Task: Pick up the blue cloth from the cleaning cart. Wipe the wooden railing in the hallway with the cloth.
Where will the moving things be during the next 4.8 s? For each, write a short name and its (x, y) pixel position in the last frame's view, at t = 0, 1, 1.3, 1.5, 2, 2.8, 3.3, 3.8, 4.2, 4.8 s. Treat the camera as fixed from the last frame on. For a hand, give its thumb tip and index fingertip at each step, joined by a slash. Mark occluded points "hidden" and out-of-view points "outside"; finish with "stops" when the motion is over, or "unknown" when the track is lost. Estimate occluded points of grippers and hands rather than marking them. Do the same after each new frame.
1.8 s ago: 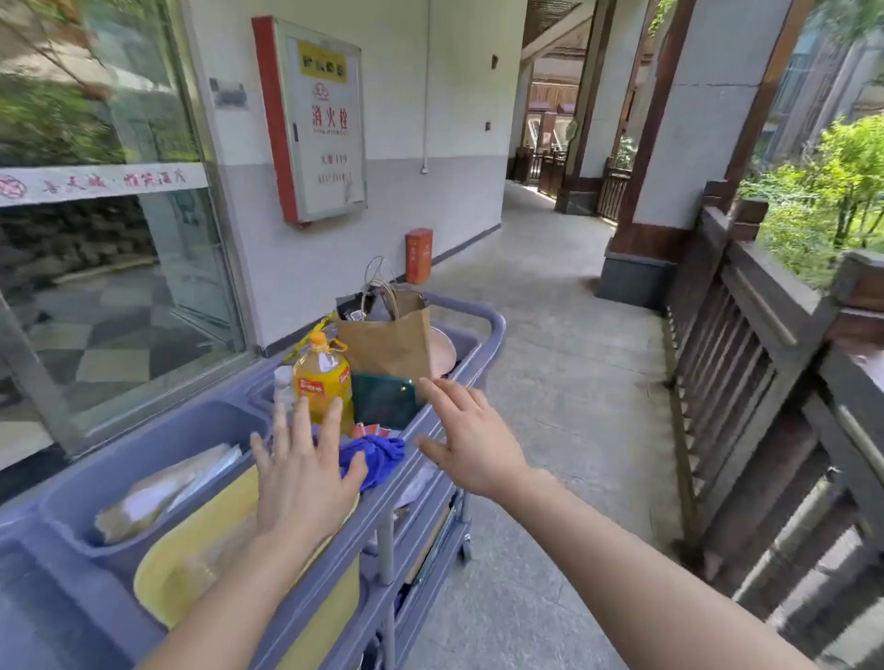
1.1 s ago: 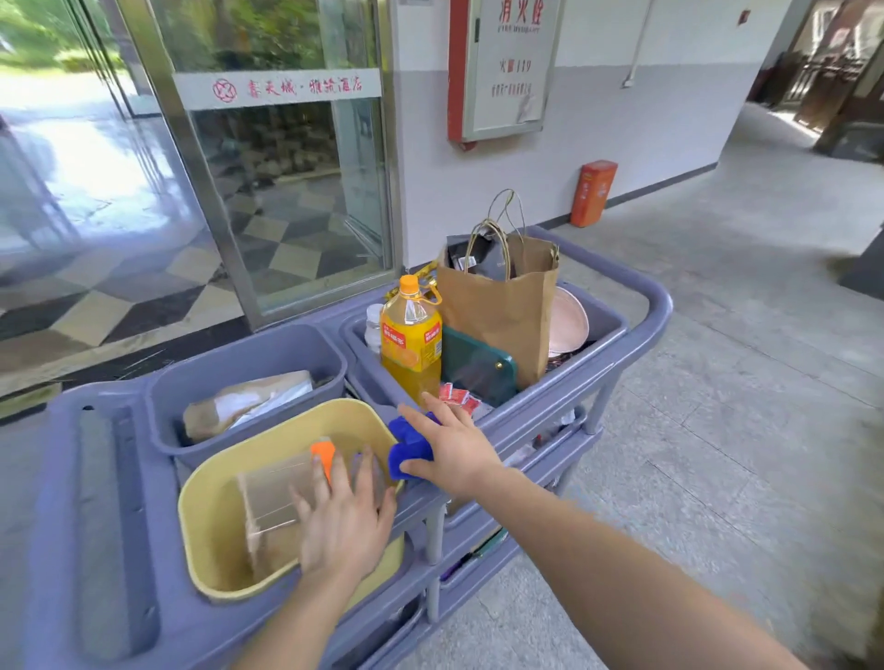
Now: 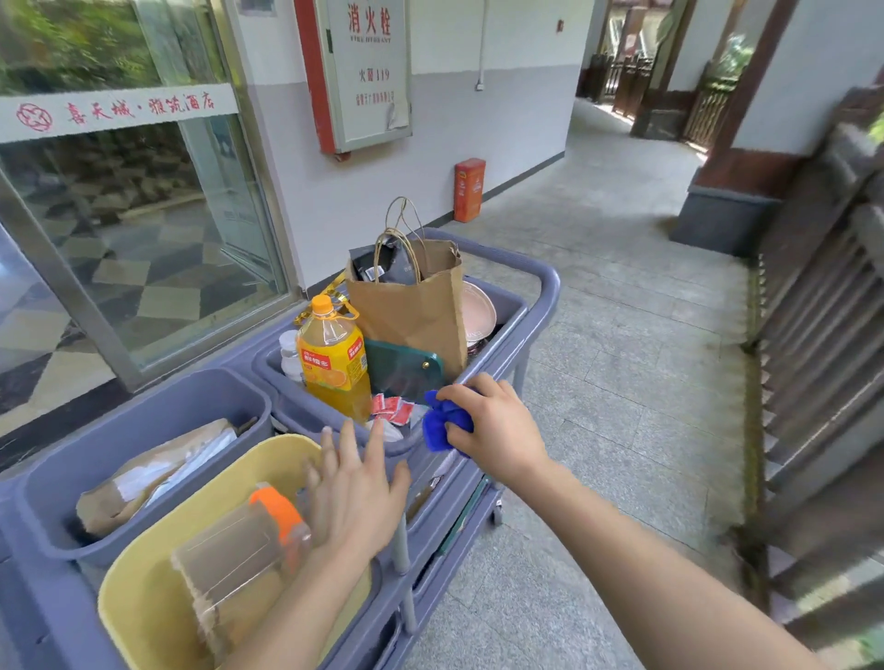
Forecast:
blue cloth: (443, 420) outside hidden hidden hidden outside outside outside outside outside
left hand: (400, 459)/(375, 418) outside outside outside outside outside outside outside outside outside
right hand: (457, 425)/(443, 396) outside unknown

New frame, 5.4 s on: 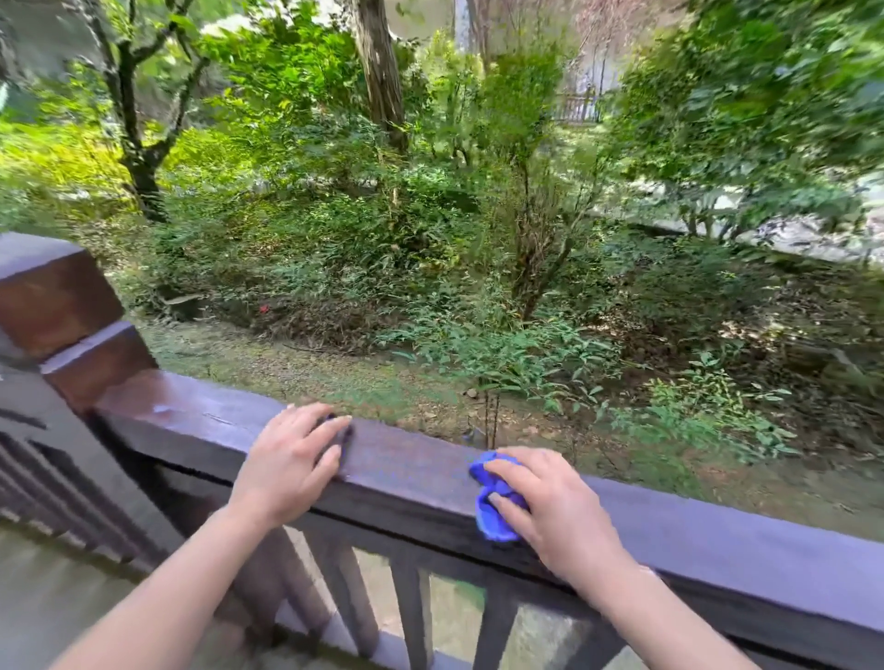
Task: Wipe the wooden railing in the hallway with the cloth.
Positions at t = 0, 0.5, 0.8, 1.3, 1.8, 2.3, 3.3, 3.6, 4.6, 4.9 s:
blue cloth: (497, 495) (424, 505) (408, 482) (362, 461) (298, 481) (279, 427) (169, 443) (173, 434) (110, 414) (137, 404)
left hand: (332, 445)/(339, 427) (321, 440)/(333, 423) (320, 438)/(332, 421) (315, 434)/(327, 419) (284, 428)/(299, 412) (211, 405)/(226, 378) (25, 274)/(16, 255) (24, 274)/(17, 256) (25, 277)/(20, 257) (26, 280)/(24, 260)
right hand: (497, 500)/(492, 469) (421, 506)/(421, 480) (401, 489)/(402, 461) (361, 457)/(362, 432) (291, 484)/(290, 458) (274, 431)/(277, 407) (166, 444)/(165, 422) (169, 435)/(169, 415) (110, 416)/(113, 393) (138, 411)/(136, 392)

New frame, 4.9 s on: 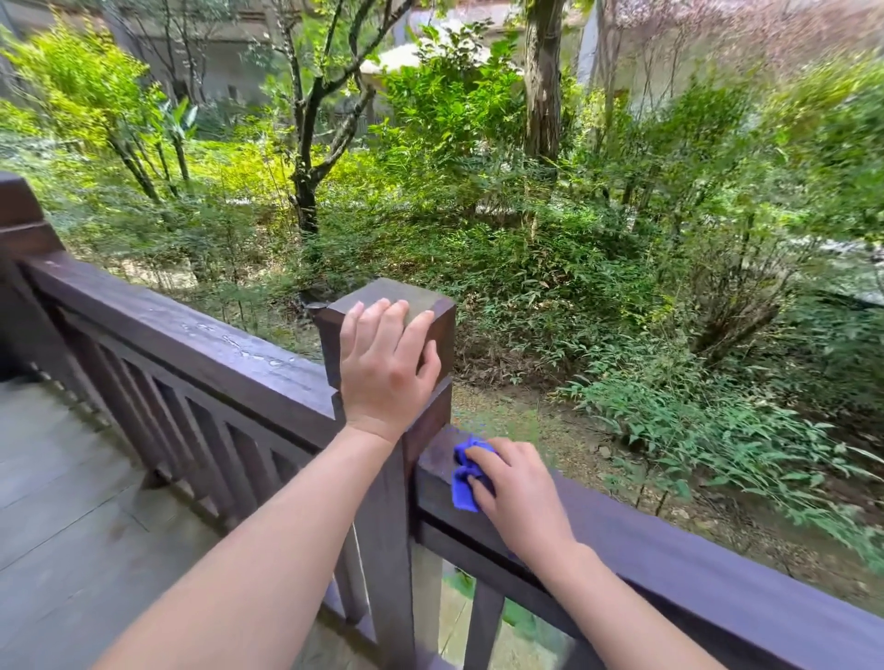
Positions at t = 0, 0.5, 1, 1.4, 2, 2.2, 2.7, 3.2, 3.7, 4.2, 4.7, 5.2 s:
blue cloth: (471, 474) (443, 512) (266, 467) (191, 397) (246, 361) (277, 372) (305, 361) (229, 355) (240, 345) (257, 344) (203, 338) (197, 321)
left hand: (418, 333)/(417, 312) (370, 413)/(366, 369) (180, 444)/(178, 403) (96, 396)/(100, 364) (171, 332)/(182, 318) (186, 321)/(202, 311) (190, 318)/(210, 318) (190, 317)/(207, 319) (190, 316)/(210, 316) (191, 317)/(212, 318) (186, 316)/(209, 318) (141, 298)/(155, 298)
right hand: (472, 483)/(468, 460) (447, 510)/(434, 481) (273, 464)/(257, 437) (193, 392)/(189, 372) (246, 365)/(248, 346) (276, 381)/(282, 360) (300, 367)/(314, 350) (223, 362)/(237, 344) (236, 348)/(251, 333) (252, 353)/(265, 338) (199, 340)/(213, 325) (192, 324)/(204, 312)

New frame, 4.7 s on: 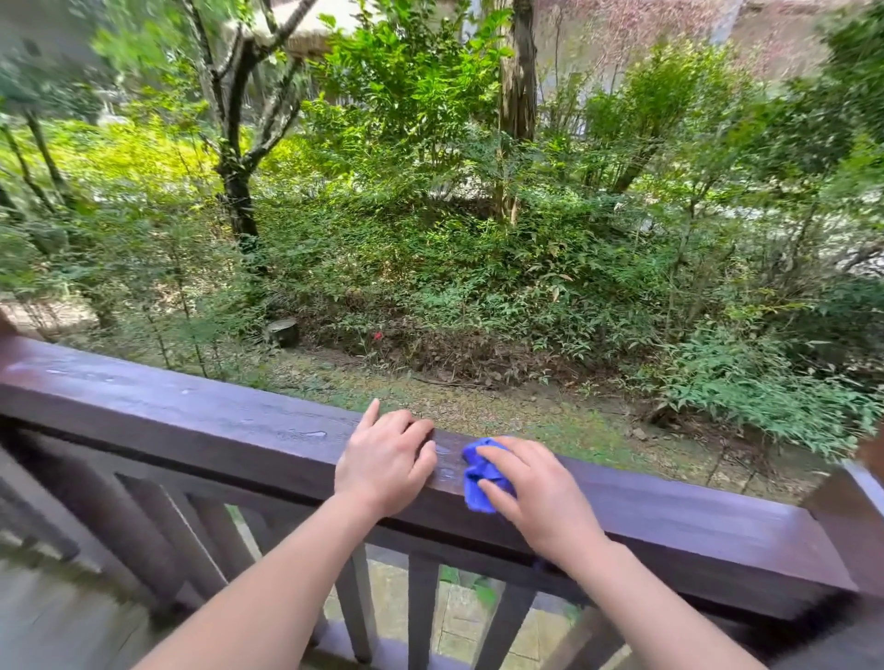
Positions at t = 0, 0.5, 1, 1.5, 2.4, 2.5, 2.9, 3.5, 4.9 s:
blue cloth: (483, 475) (436, 443) (394, 458) (410, 434) (323, 414) (285, 422) (246, 420) (246, 406) (186, 399)
left hand: (429, 442)/(428, 428) (293, 416)/(294, 406) (292, 424)/(295, 407) (296, 434)/(297, 405) (222, 403)/(236, 382) (191, 386)/(204, 370) (171, 381)/(184, 381) (165, 397)/(178, 383) (167, 400)/(172, 389)
right hand: (485, 482)/(483, 449) (433, 451)/(436, 424) (393, 474)/(395, 439) (408, 446)/(414, 416) (319, 429)/(328, 400) (278, 439)/(285, 409) (241, 433)/(247, 405) (241, 418)/(247, 391) (183, 414)/(187, 388)

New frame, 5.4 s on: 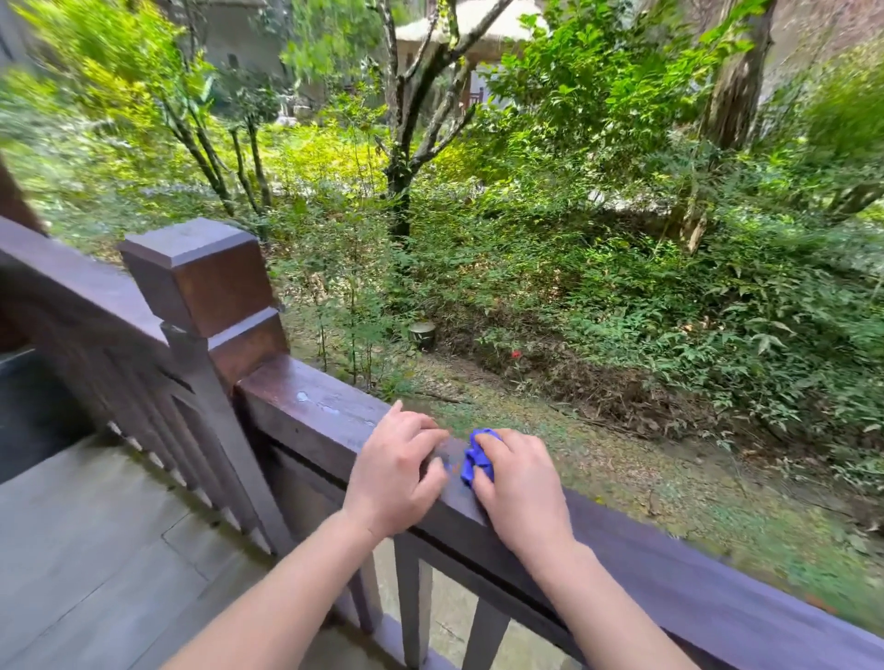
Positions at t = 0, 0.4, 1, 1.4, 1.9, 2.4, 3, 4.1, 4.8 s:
blue cloth: (478, 456) (400, 446) (378, 427) (349, 437) (332, 407) (322, 399) (301, 390) (257, 378) (313, 366)
left hand: (434, 458)/(444, 443) (265, 327)/(268, 297) (220, 254)/(223, 236) (219, 245)/(221, 235) (220, 247)/(223, 236) (220, 247)/(224, 238) (219, 246)/(223, 237) (219, 246)/(224, 237) (227, 272)/(223, 248)
right hand: (477, 474)/(480, 441) (399, 462)/(398, 434) (370, 448)/(376, 415) (348, 450)/(349, 419) (326, 416)/(330, 394) (322, 401)/(323, 379) (304, 389)/(300, 376) (271, 390)/(250, 374) (313, 377)/(307, 357)

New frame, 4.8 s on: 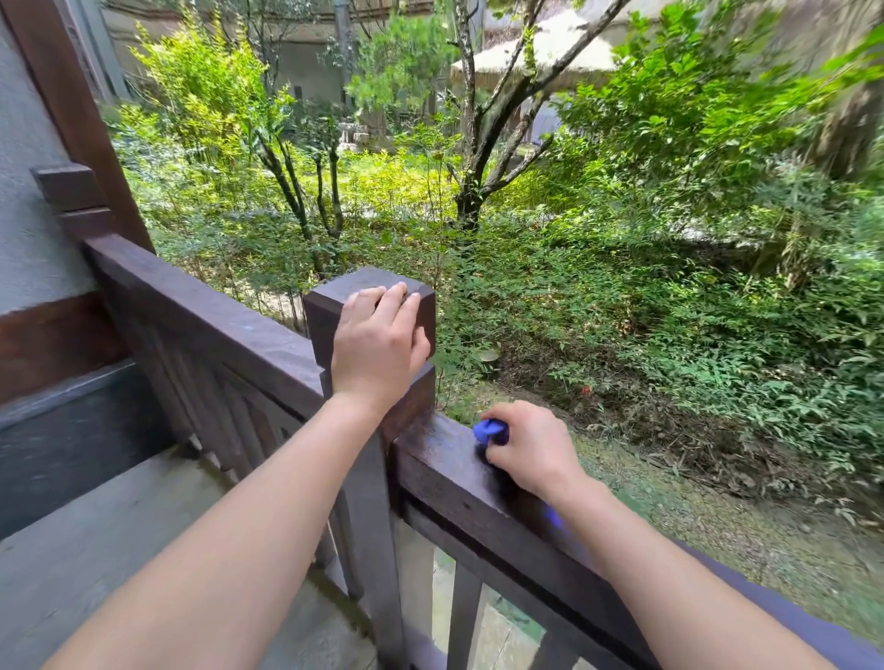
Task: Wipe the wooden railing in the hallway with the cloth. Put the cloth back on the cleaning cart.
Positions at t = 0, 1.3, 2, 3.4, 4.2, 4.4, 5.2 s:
blue cloth: (492, 434) (471, 558) (700, 659) outside hidden hidden hidden
left hand: (412, 328)/(407, 301) outside/(208, 604) outside outside unknown
right hand: (494, 447)/(483, 423) (483, 577)/(434, 543) outside/(660, 623) outside unknown

